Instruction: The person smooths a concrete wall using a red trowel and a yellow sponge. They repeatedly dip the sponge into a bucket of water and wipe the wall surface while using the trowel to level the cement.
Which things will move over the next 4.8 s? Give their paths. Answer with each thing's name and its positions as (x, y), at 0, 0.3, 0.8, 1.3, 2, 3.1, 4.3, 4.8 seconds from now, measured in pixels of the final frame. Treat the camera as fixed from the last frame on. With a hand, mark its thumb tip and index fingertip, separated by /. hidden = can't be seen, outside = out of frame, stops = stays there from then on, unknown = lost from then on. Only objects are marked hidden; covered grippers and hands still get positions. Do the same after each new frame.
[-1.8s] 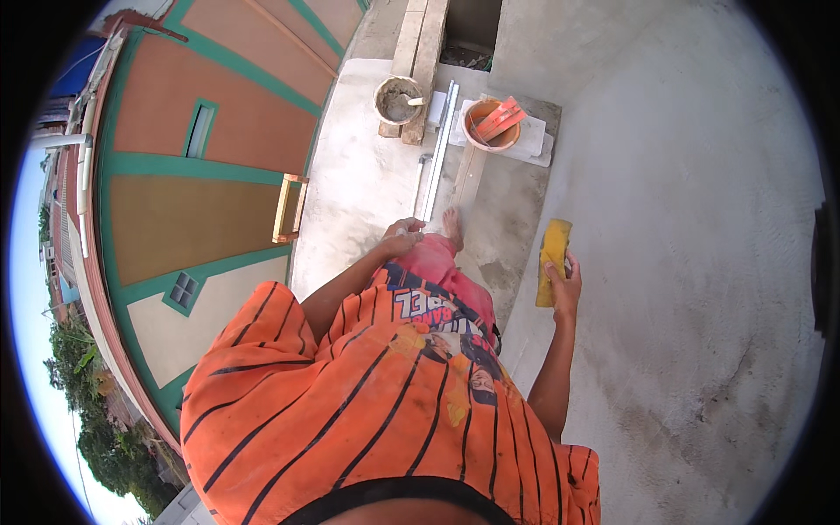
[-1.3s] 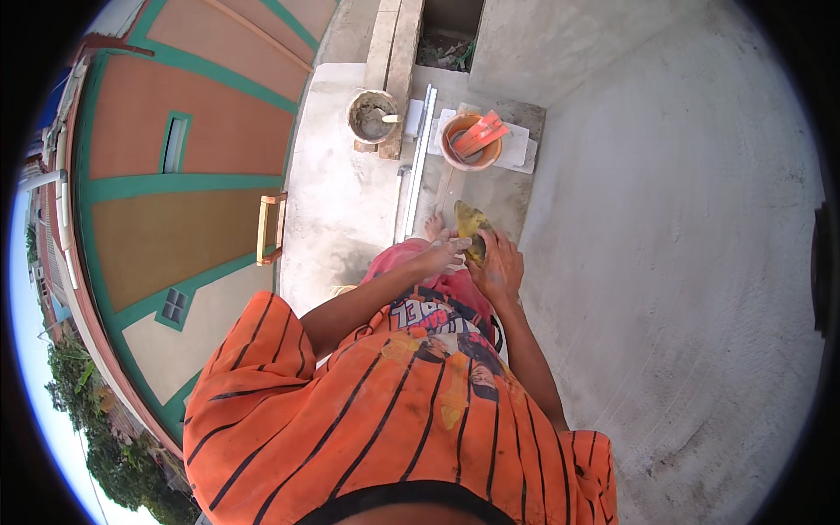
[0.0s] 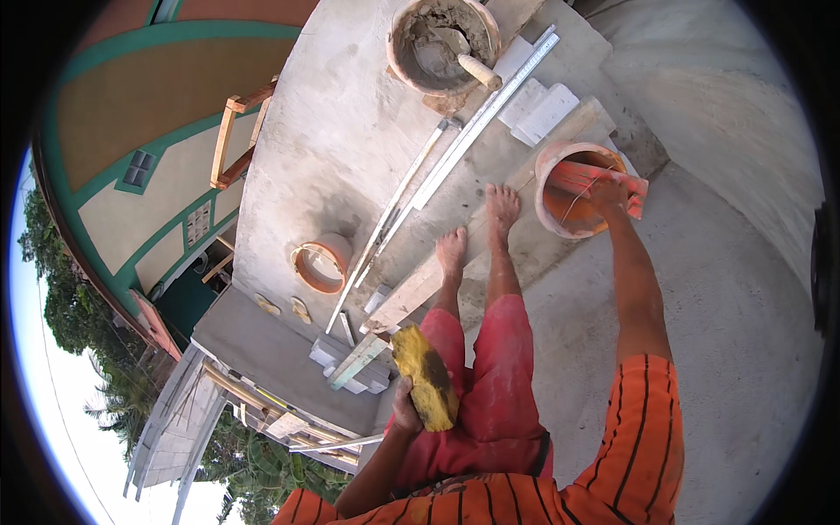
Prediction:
yellow sponge: (424, 377) (426, 376) (427, 372) (425, 378) (431, 380) (353, 353) hidden hidden
red plastering trowel: (597, 186) (602, 197) (644, 256) (500, 51) (450, 22) hidden hidden hidden
left hand: (406, 378)/(433, 361) (408, 375)/(435, 361) (408, 372)/(436, 357) (406, 380)/(432, 361) (409, 385)/(441, 363) (320, 356)/(363, 329) unknown
right hand: (596, 197)/(599, 188) (595, 217)/(603, 207) (621, 271)/(635, 266) (505, 57)/(509, 43) (443, 14)/outside unknown

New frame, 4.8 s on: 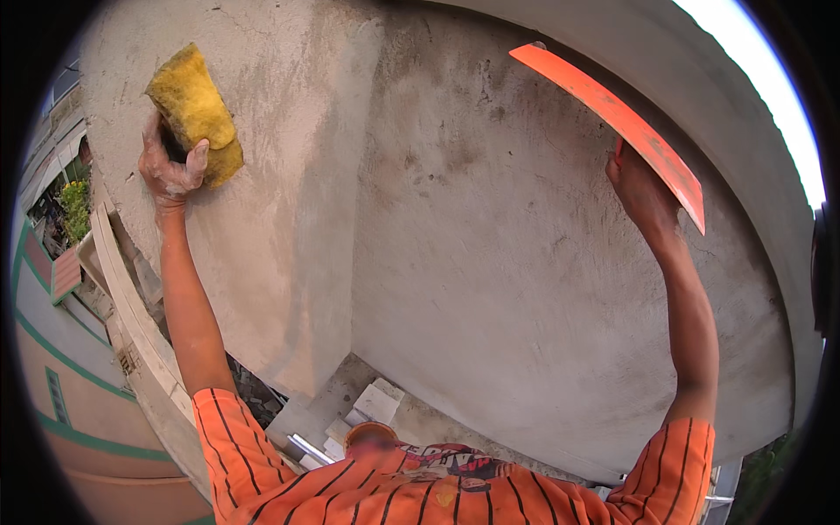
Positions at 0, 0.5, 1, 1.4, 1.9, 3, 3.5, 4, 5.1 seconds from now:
red plastering trowel: (621, 122) (623, 106) (627, 101) (642, 102) (646, 137) (649, 138) (626, 88) (707, 192) (647, 92)
right hand: (622, 153)/(631, 148) (619, 140)/(630, 132) (621, 138)/(632, 125) (629, 135)/(643, 136) (635, 171)/(647, 175) (635, 173)/(647, 182) (611, 117)/(627, 126) (689, 221)/(695, 229) (632, 99)/(622, 120)

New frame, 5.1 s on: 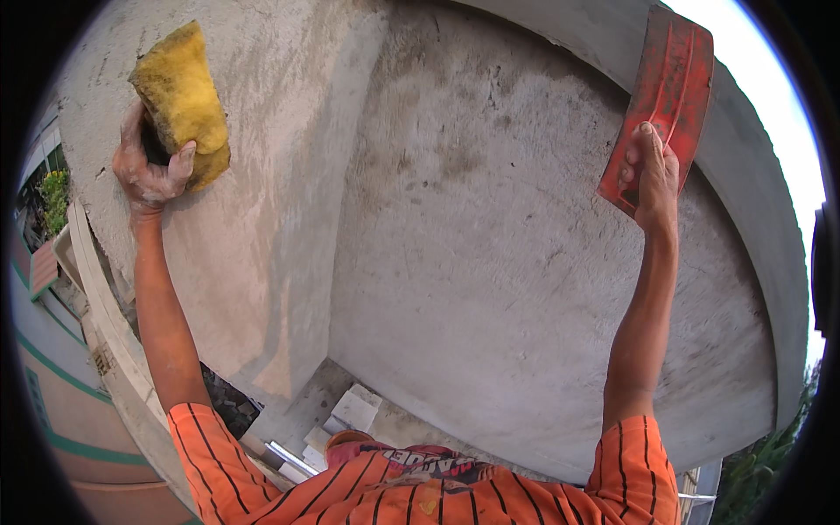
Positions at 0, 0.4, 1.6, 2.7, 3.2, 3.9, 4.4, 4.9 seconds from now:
yellow sponge: (182, 105) (182, 105) hidden (406, 494) (401, 488) (406, 485) (315, 485) (151, 96)
red plastering trowel: (660, 115) (567, 91) (511, 374) (307, 490) (288, 503) (285, 502) (325, 366) (586, 164)
left hand: (183, 135)/(142, 95) (182, 138)/(143, 98) (218, 307)/(190, 269) (403, 502)/(399, 495) (401, 494)/(397, 487) (406, 492)/(401, 486) (316, 494)/(305, 485) (148, 110)/(117, 76)
right hand: (645, 121)/(632, 140) (548, 125)/(567, 138) (522, 403)/(523, 403) (319, 495)/(310, 491) (288, 507)/(281, 502) (286, 499)/(281, 495) (341, 385)/(336, 376) (585, 206)/(597, 199)

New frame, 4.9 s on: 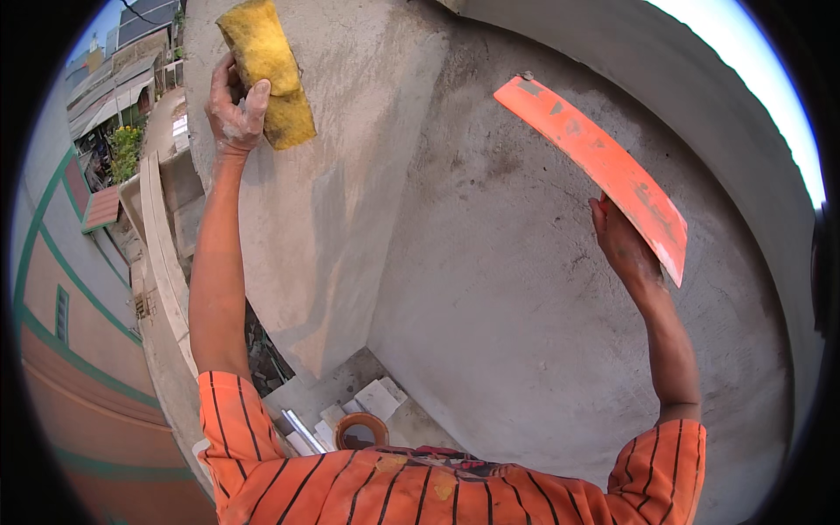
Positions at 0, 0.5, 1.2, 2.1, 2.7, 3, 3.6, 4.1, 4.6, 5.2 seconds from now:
yellow sponge: (268, 71) (284, 62) (284, 64) (279, 66) (293, 65) (276, 65) (284, 67) (289, 64) (279, 61) (278, 67)
red plastering trowel: (601, 167) (656, 150) (688, 159) (701, 181) (608, 144) (626, 122) (640, 118) (598, 105) (696, 169) (636, 150)
left hand: (265, 79)/(241, 51) (282, 76)/(254, 46) (283, 76)/(256, 45) (277, 76)/(251, 47) (288, 78)/(265, 44) (281, 77)/(256, 45) (282, 77)/(256, 45) (287, 79)/(261, 45) (278, 77)/(252, 47) (275, 77)/(250, 45)
right hand: (600, 204)/(611, 199) (650, 180)/(661, 165) (677, 192)/(689, 181) (688, 209)/(699, 207) (613, 164)/(602, 185) (635, 131)/(624, 149) (648, 117)/(634, 132) (582, 135)/(602, 141) (681, 201)/(695, 204) (630, 192)/(633, 215)

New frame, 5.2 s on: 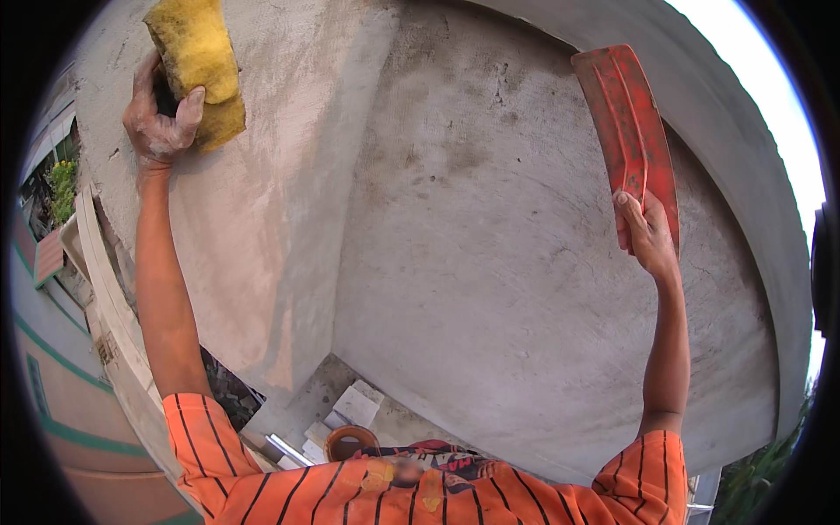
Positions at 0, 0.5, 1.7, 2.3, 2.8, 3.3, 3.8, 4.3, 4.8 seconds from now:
yellow sponge: (197, 68) (212, 70) (233, 35) outside (674, 115) (494, 3) (654, 103) (669, 129) (282, 77)
red plastering trowel: (633, 144) (622, 74) (685, 315) (590, 386) (583, 395) (575, 405) (571, 404) (568, 416) (640, 275)
left hand: (193, 82)/(161, 46) (210, 79)/(177, 41) (241, 45)/(216, 12) outside (685, 102)/(664, 67) outside (664, 61)/(643, 34) (680, 121)/(663, 85) (281, 74)/(252, 45)
right hand: (627, 190)/(627, 213) (623, 66)/(612, 82) (673, 353)/(658, 356) (585, 413)/(575, 421) (579, 417)/(572, 428) (569, 428)/(565, 438) (567, 429)/(563, 440) (562, 438)/(559, 448) (625, 317)/(638, 299)

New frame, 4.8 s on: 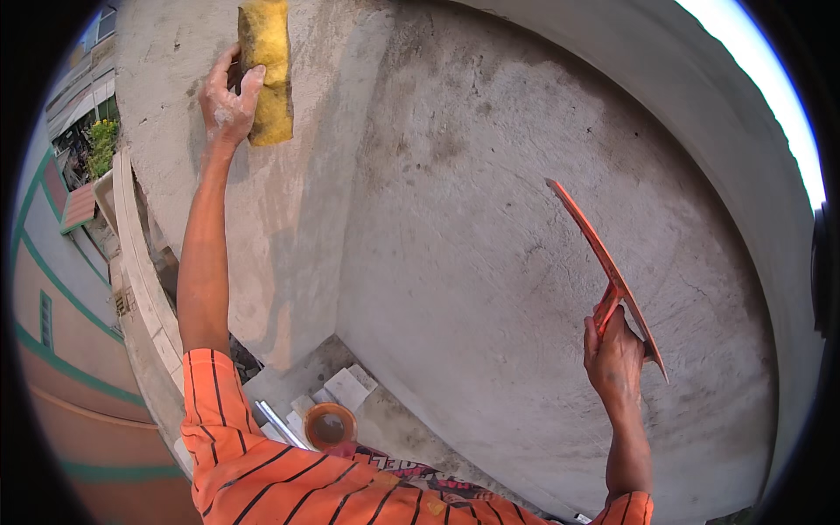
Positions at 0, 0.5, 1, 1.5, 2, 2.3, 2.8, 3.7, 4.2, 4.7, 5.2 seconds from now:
yellow sponge: (266, 70) (238, 72) (220, 72) (443, 38) (546, 54) (636, 176) (537, 45) (607, 95) (482, 395) (369, 482) (386, 484)
red plastering trowel: (614, 278) (534, 55) (713, 218) (627, 435) (566, 471) (553, 458) (537, 477) (527, 489) (522, 460) (401, 397) (281, 442)
left hand: (263, 68)/(246, 45) (231, 85)/(212, 61) (214, 84)/(197, 66) (418, 29)/(419, 22) (527, 50)/(533, 49) (608, 141)/(613, 126) (510, 35)/(520, 30) (590, 89)/(591, 86) (474, 386)/(488, 376) (355, 482)/(362, 473) (377, 491)/(380, 481)
right hand: (592, 323)/(609, 305) (536, 92)/(548, 98) (689, 256)/(709, 242) (601, 460)/(607, 458) (544, 489)/(545, 492) (532, 478)/(535, 479) (514, 494)/(522, 496) (507, 506)/(511, 511) (517, 472)/(516, 479) (407, 416)/(413, 416) (298, 451)/(294, 439)

